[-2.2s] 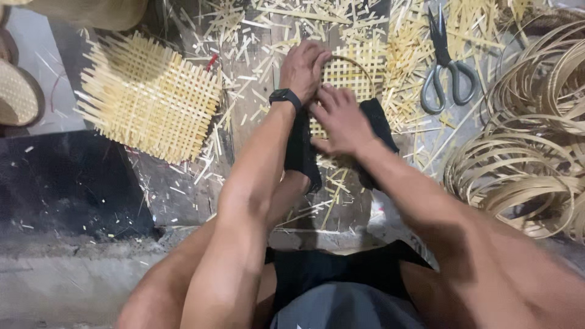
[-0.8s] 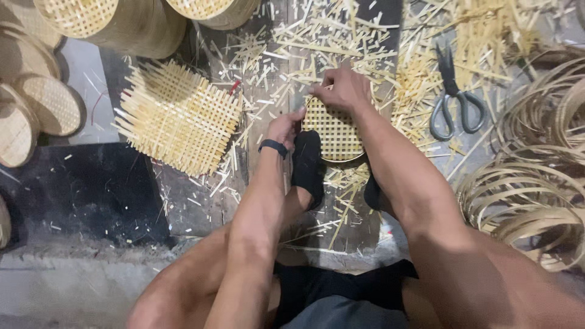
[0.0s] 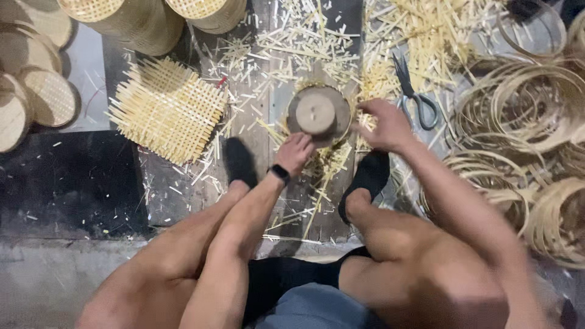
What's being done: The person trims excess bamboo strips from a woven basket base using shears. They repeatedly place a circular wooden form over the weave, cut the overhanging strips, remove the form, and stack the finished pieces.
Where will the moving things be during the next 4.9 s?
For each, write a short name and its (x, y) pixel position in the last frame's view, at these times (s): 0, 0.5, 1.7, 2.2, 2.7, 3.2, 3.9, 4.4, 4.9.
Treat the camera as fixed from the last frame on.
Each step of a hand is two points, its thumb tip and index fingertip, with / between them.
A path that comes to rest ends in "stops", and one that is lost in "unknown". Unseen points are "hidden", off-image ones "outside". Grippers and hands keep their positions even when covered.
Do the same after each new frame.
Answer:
metal shears: (411, 94) (411, 94) (407, 105) (381, 111) (376, 107) (368, 104) (376, 110) (374, 110) (378, 106)
circular wooden form: (318, 113) (326, 108) (335, 110) (336, 110) (339, 113) (336, 116) (332, 117) (329, 115) (327, 114)
round woven bamboo basket base with rim: (319, 117) (327, 111) (335, 112) (336, 112) (339, 115) (336, 117) (332, 117) (329, 116) (327, 116)
left hand: (308, 150)/(312, 141) (258, 124)/(260, 117) (337, 135)/(334, 100) (349, 128)/(334, 95) (347, 134)/(340, 98) (333, 139)/(343, 103) (336, 139)/(338, 98) (344, 134)/(331, 95) (342, 133)/(330, 94)
right hand: (353, 126)/(361, 104) (312, 135)/(307, 103) (406, 134)/(423, 118) (383, 125)/(405, 114) (384, 119)/(402, 109) (379, 119)/(395, 106) (384, 123)/(399, 115) (382, 121)/(397, 112) (384, 119)/(400, 108)

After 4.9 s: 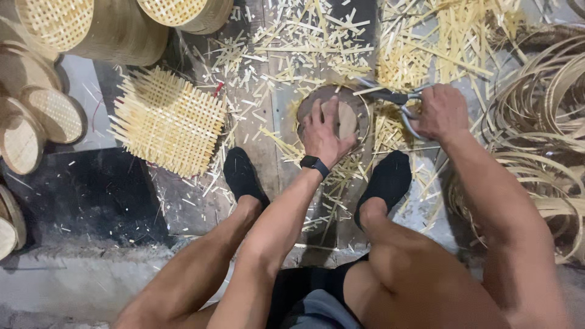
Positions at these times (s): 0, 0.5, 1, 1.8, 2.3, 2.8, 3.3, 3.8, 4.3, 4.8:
metal shears: (399, 99) (395, 108) (393, 105) (375, 104) (372, 104) (456, 76) (453, 82) stops
circular wooden form: (334, 119) (334, 123) (334, 125) (334, 128) (333, 132) (336, 129) (342, 136) (340, 135) (342, 130) (340, 120)
round woven bamboo basket base with rim: (334, 121) (334, 124) (334, 126) (334, 129) (333, 133) (336, 129) (342, 135) (340, 133) (342, 130) (339, 120)
left hand: (352, 138)/(336, 96) (355, 143)/(336, 98) (345, 153)/(348, 108) (345, 157)/(345, 111) (332, 163)/(350, 124) (345, 136)/(329, 111) (336, 100)/(332, 96) (313, 108)/(305, 112) (310, 137)/(309, 140) (326, 151)/(325, 153)
right hand: (407, 113)/(428, 99) (407, 118)/(422, 105) (404, 119)/(421, 101) (394, 117)/(409, 98) (385, 113)/(403, 102) (441, 99)/(459, 94) (372, 126)/(376, 125) (373, 135)/(381, 135) (375, 136)/(378, 138) (367, 136)/(372, 136)

